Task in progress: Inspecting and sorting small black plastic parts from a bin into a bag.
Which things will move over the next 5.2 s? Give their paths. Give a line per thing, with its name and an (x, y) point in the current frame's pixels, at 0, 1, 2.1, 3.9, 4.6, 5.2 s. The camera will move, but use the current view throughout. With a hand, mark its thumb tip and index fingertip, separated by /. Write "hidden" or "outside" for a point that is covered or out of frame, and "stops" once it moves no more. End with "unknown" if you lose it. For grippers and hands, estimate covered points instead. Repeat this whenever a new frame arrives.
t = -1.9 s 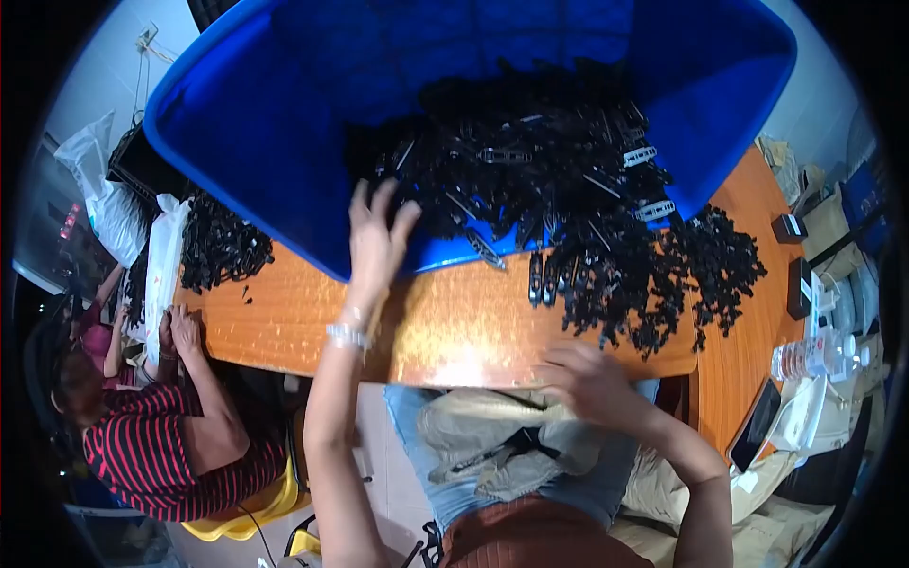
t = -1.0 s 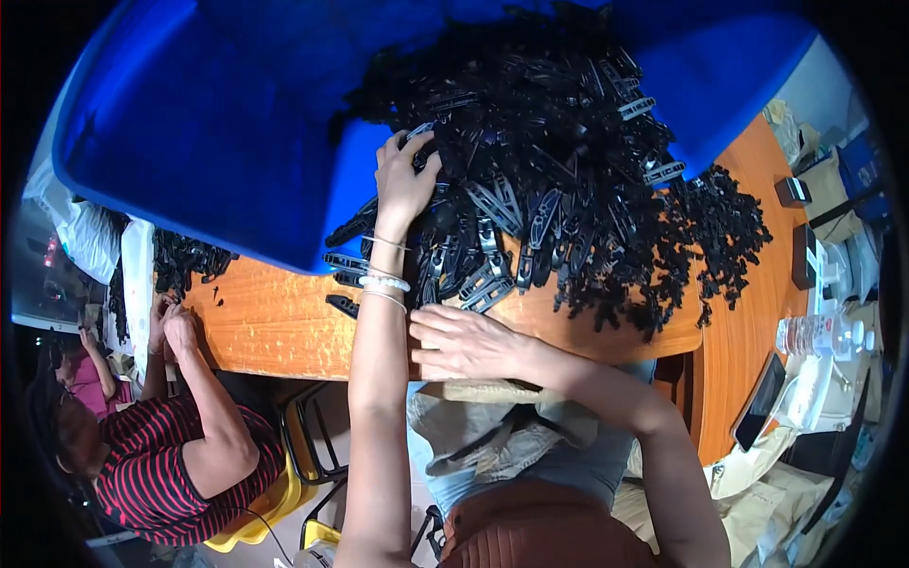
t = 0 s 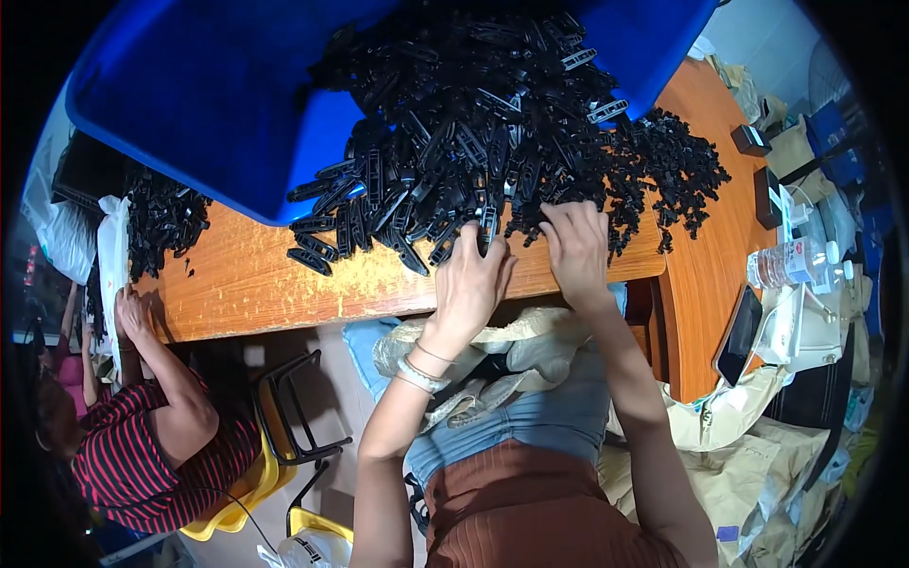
black oblong plastic housing: (489, 227) (487, 310) hidden hidden hidden hidden
black oblong plastic housing: (408, 254) (408, 254) (408, 254) (400, 249) (419, 273) (455, 312)
small black plastic clip: hidden hidden hidden hidden (530, 223) (478, 298)
left hand: (506, 257)/(501, 240) (502, 319)/(495, 297) (459, 259)/(451, 234) (423, 256)/(403, 273) (429, 285)/(413, 273) (479, 319)/(471, 295)
right hand: (549, 225)/(548, 207) (525, 311)/(514, 303) (525, 244)/(519, 231) (517, 314)/(510, 313) (540, 218)/(529, 200) (500, 295)/(494, 286)

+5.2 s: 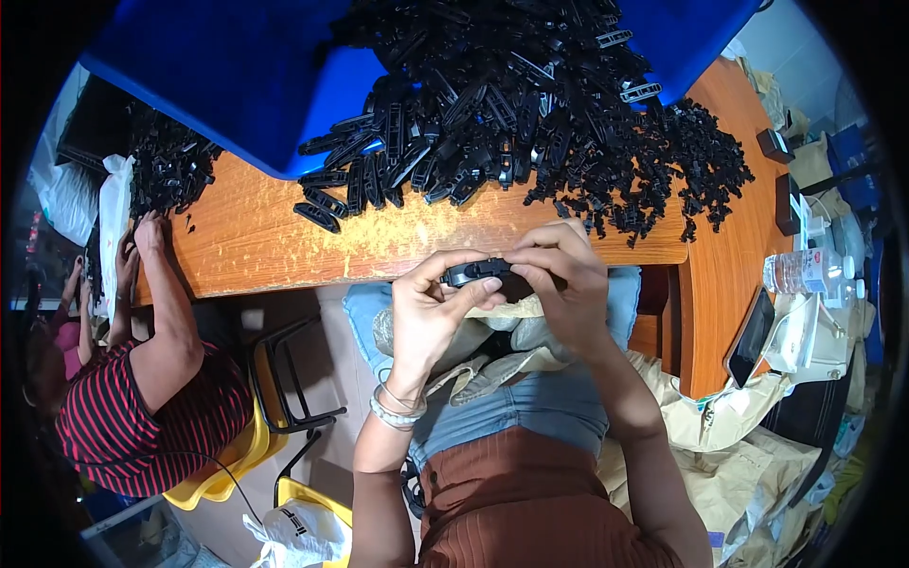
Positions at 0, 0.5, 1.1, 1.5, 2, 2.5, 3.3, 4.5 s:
black oblong plastic housing: (474, 273) (500, 302) hidden hidden hidden hidden hidden hidden
black oblong plastic housing: (466, 187) (466, 187) (477, 208) (473, 219) (474, 237) (490, 286) hidden hidden
black oblong plastic housing: hidden hidden hidden hidden (461, 205) (461, 205) (455, 231) (495, 282)
small black plastic clip: hidden hidden (550, 206) (505, 220) (490, 234) hidden hidden hidden
small black plastic clip: hidden hidden hidden hidden hidden hidden (522, 200) (517, 272)
left hand: (494, 287)/(486, 262) (494, 272)/(498, 260) (473, 225)/(458, 212) (482, 242)/(466, 206) (495, 251)/(488, 230) (491, 295)/(495, 283) (448, 236)/(450, 226) (504, 286)/(498, 260)
right hand: (518, 264)/(513, 253) (525, 299)/(520, 281) (560, 219)/(560, 203) (526, 232)/(522, 216) (511, 246)/(503, 229) (511, 297)/(501, 274) (537, 201)/(538, 195) (533, 269)/(530, 257)

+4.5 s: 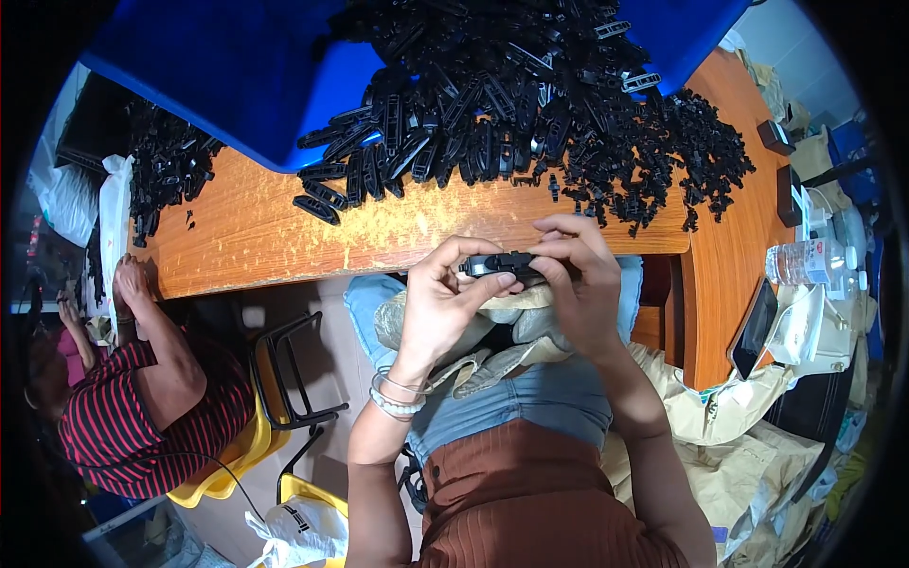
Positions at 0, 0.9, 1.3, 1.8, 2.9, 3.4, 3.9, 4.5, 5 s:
black oblong plastic housing: hidden hidden (458, 198) (504, 249) hidden hidden hidden hidden hidden
black oblong plastic housing: hidden hidden hidden hidden hidden (421, 206) (458, 245) (469, 269) hidden
small black plastic clip: (524, 180) (523, 180) (517, 193) (511, 245) hidden hidden hidden hidden hidden
small black plastic clip: hidden hidden hidden (553, 187) (553, 187) (542, 184) (488, 236) hidden hidden
left hand: (507, 276)/(501, 249) (497, 161)/(464, 147) (463, 207)/(448, 193) (495, 251)/(487, 213) (411, 172)/(382, 158) (425, 219)/(403, 217) (458, 256)/(445, 243) (473, 278)/(472, 258) (426, 222)/(441, 187)
right hand: (536, 258)/(533, 246) (539, 200)/(536, 188) (532, 206)/(529, 196) (517, 243)/(510, 225) (517, 289)/(509, 285) (547, 185)/(542, 172) (507, 241)/(499, 229) (496, 275)/(488, 258) (539, 199)/(545, 194)

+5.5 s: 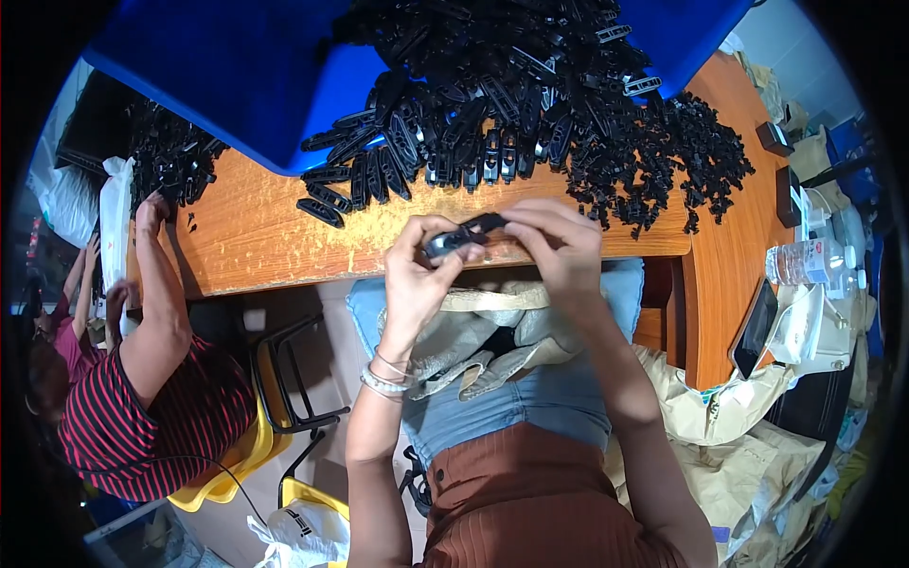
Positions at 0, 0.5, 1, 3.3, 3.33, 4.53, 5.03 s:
black oblong plastic housing: (459, 237) (475, 260) (485, 345) hidden hidden hidden hidden
black oblong plastic housing: (321, 212) (321, 212) (322, 210) (471, 349) (471, 349) hidden hidden
black oblong plastic housing: (330, 197) (330, 197) (330, 197) (337, 201) (331, 202) (494, 279) (501, 290)
left hand: (459, 249)/(449, 228) (480, 271)/(475, 250) (353, 211)/(334, 206) (343, 217)/(339, 189) (332, 217)/(329, 189) (493, 294)/(486, 268) (490, 296)/(490, 279)
right hand: (517, 227)/(511, 215) (505, 267)/(496, 243) (516, 312)/(507, 303) (510, 315)/(503, 301) (516, 306)/(511, 295) (535, 279)/(529, 265) (526, 299)/(518, 277)

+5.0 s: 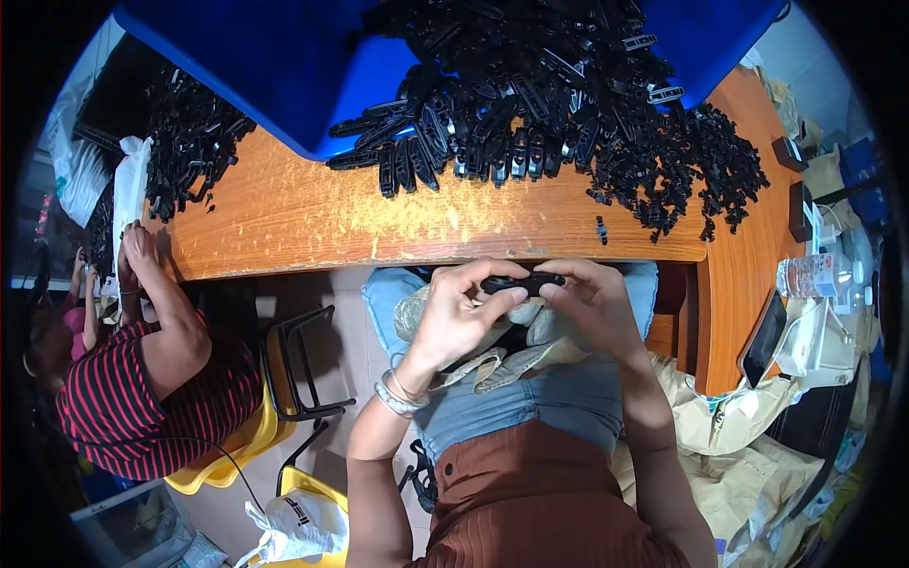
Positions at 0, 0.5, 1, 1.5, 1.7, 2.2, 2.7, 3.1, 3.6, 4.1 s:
black oblong plastic housing: (520, 285) (493, 313) hidden hidden hidden hidden hidden hidden hidden hidden
black oblong plastic housing: (388, 173) (385, 179) (491, 241) (520, 272) (523, 274) (512, 302) (497, 315) (497, 315) hidden hidden
black oblong plastic housing: (354, 159) (354, 159) (354, 159) (354, 159) (354, 159) (354, 159) (364, 179) (485, 237) (537, 266) (526, 288)
small black plastic clip: (601, 230) (604, 225) (576, 250) (544, 268) hidden hidden hidden hidden hidden hidden
small black plastic clip: hidden hidden hidden hidden hidden hidden hidden (584, 236) (547, 267) hidden
left hand: (510, 290)/(511, 273) (388, 192)/(385, 169) (489, 256)/(480, 233) (525, 285)/(519, 262) (520, 286)/(517, 268) (439, 220)/(440, 212) (352, 190)/(347, 173) (479, 254)/(468, 225) (531, 283)/(521, 259) (505, 257)/(514, 257)
right hand: (545, 294)/(538, 273) (606, 225)/(606, 221) (586, 238)/(572, 229) (560, 274)/(559, 256) (549, 284)/(545, 256) (535, 303)/(529, 291) (592, 194)/(594, 187) (597, 228)/(584, 213) (568, 267)/(563, 253) (545, 296)/(537, 274)

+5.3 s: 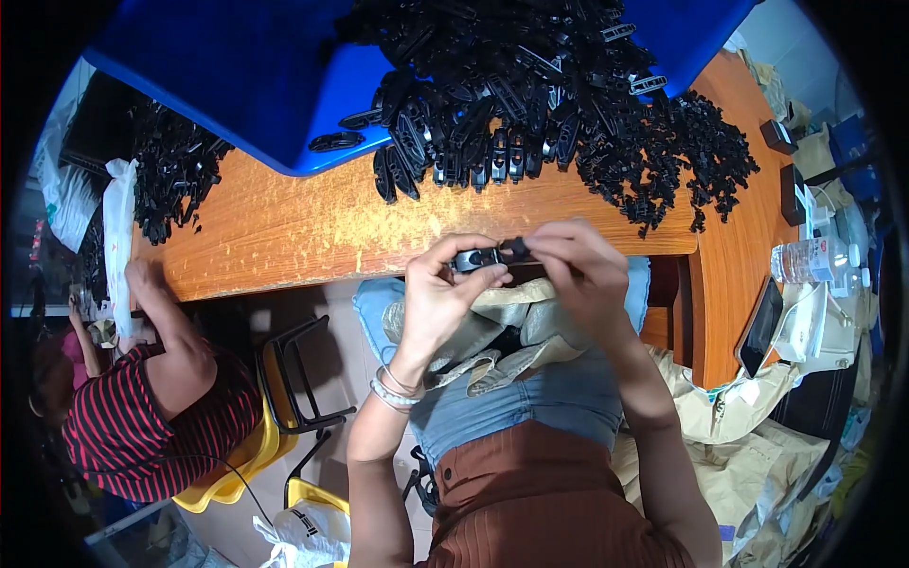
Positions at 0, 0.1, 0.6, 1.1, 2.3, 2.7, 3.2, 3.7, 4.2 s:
black oblong plastic housing: (483, 258) (491, 267) (494, 275) hidden hidden hidden hidden hidden hidden
black oblong plastic housing: (337, 141) (337, 141) (337, 141) (330, 140) (504, 259) (509, 265) (522, 271) (508, 272) (514, 288)
left hand: (493, 266)/(489, 242) (500, 277)/(499, 250) (497, 284)/(499, 262) (340, 155)/(328, 119) (509, 276)/(509, 250) (515, 278)/(516, 251) (522, 289)/(502, 220) (516, 285)/(508, 259) (508, 302)/(510, 280)
right hand: (544, 249)/(537, 238) (532, 263)/(524, 252) (526, 277)/(518, 247) (536, 280)/(525, 275) (537, 252)/(534, 244) (544, 263)/(545, 255) (545, 261)/(541, 258) (545, 267)/(546, 262) (534, 297)/(528, 272)

